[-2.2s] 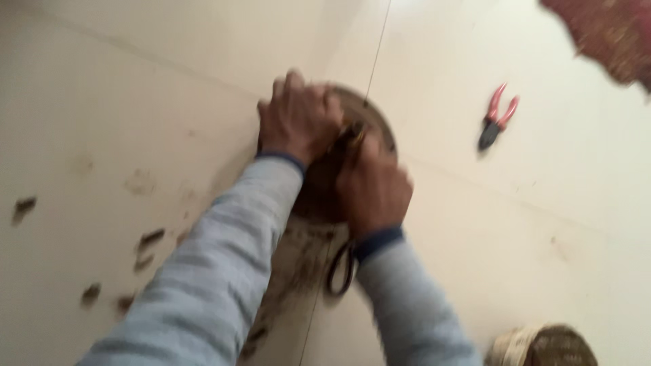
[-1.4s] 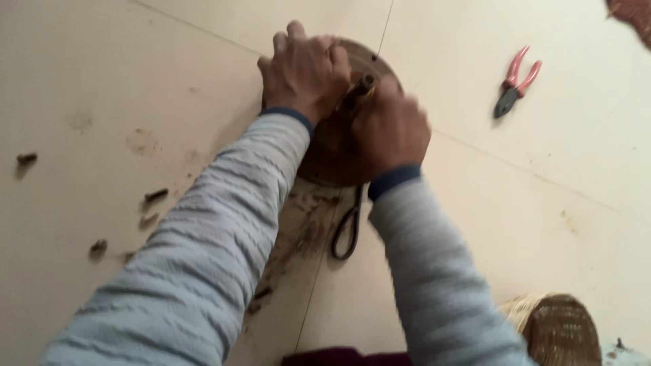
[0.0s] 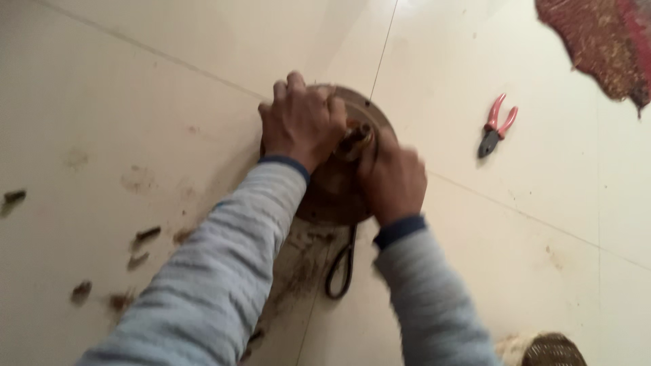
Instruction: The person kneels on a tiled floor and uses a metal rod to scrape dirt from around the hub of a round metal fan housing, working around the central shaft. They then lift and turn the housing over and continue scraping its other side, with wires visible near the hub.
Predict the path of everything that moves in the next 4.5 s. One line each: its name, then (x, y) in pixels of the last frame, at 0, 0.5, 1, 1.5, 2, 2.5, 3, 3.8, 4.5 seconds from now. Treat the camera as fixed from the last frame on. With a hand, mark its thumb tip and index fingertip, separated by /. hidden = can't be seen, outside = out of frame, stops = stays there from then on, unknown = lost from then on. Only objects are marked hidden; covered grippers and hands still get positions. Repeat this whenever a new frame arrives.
round metal fan housing: (333, 155) (331, 156) (332, 156) (335, 156) (335, 156) (332, 161) (327, 140) (337, 160) (336, 157)
reddish-brown sandpaper strip: hidden hidden hidden hidden (396, 225) (417, 211) stops
left hand: (331, 100)/(325, 94) (331, 98)/(324, 90) (332, 95)/(325, 91) (327, 100)/(322, 93) (336, 90)/(289, 99) (287, 70)/(289, 107) (238, 76)/(251, 105) (269, 83)/(276, 122) (253, 90)/(264, 125)
right hand: (365, 138)/(371, 147) (365, 146)/(374, 139) (364, 142)/(374, 121) (413, 175)/(406, 187) (420, 158)/(406, 177) (419, 149)/(384, 150) (439, 141)/(401, 149) (428, 171)/(407, 161) (437, 155)/(409, 150)

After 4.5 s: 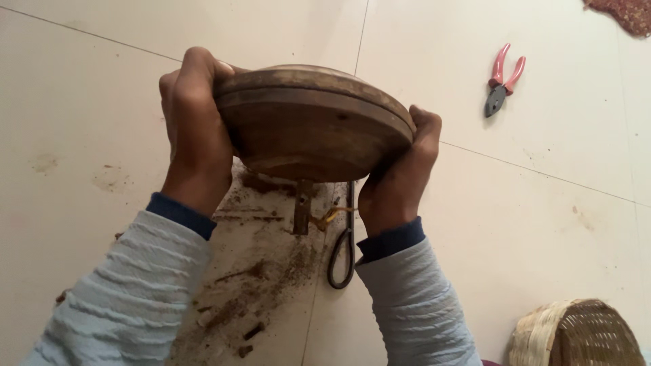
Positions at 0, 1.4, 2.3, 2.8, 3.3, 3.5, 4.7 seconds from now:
round metal fan housing: (313, 124) (309, 122) (285, 150) stops
left hand: (205, 55)/(227, 96) (177, 34)/(208, 55) (236, 51)/(218, 113) (256, 79)/(205, 122) (251, 79)/(209, 121) (259, 81)/(212, 123) (240, 69)/(209, 114)
right hand: (428, 107)/(398, 107) (444, 90)/(371, 95) (372, 91)/(330, 95) (361, 110)/(345, 122) (352, 99)/(360, 109) (357, 101)/(359, 121) (383, 117)/(360, 123)

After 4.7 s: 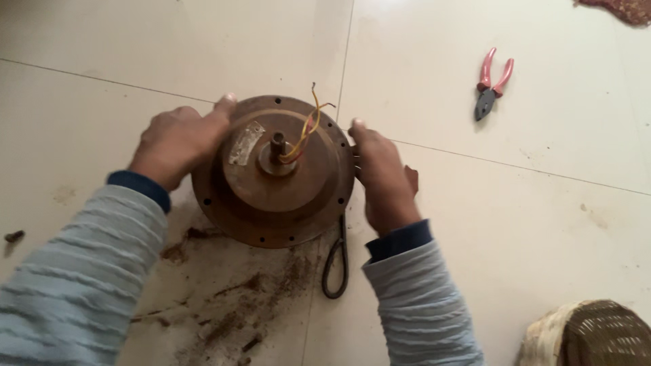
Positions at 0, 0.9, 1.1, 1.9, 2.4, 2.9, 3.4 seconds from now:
round metal fan housing: (275, 171) (269, 166) (267, 159) (265, 161) (266, 161) (260, 160) (257, 157)
metal rod with loop handle: (343, 228) (381, 226) (386, 234) (390, 257) (390, 253) (378, 261) (371, 269)
left hand: (226, 97)/(204, 139) (237, 153)/(184, 133) (219, 114)/(177, 97) (218, 125)/(200, 115) (220, 123)/(205, 112) (223, 120)/(202, 92) (143, 155)/(192, 139)
right hand: (363, 129)/(345, 136) (372, 215)/(380, 215) (380, 211)/(369, 211) (376, 245)/(367, 244) (375, 248)/(369, 247) (362, 256)/(358, 253) (357, 257)/(350, 262)

